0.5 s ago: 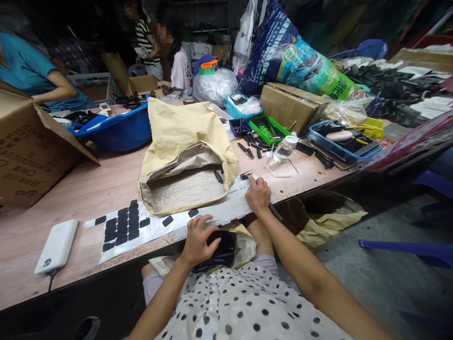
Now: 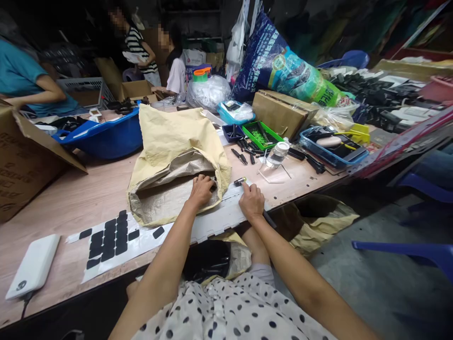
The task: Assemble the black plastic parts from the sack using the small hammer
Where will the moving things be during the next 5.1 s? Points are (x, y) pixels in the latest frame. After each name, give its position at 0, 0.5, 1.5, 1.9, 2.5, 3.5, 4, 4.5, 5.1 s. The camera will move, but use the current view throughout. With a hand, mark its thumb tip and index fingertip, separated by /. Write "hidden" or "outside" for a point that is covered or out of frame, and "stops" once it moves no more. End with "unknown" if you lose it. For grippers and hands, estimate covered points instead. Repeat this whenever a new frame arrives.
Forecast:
small hammer: (251, 196) (253, 197) (218, 218) (241, 196) (254, 193) (252, 198) (254, 201) (254, 200) (252, 196)
black plastic part: (212, 186) (204, 215) (201, 215) (202, 217) hidden hidden hidden hidden hidden
left hand: (209, 189)/(216, 188) (205, 218)/(209, 212) (204, 217)/(204, 213) (204, 218)/(203, 214) (213, 251)/(213, 242) (229, 168)/(225, 170) unknown
right hand: (245, 192)/(243, 183) (247, 192)/(244, 183) (219, 221)/(209, 210) (240, 200)/(234, 190) (248, 187)/(245, 180) (246, 191)/(243, 184) (248, 194)/(243, 185) (247, 194)/(244, 185) (245, 190)/(243, 183)

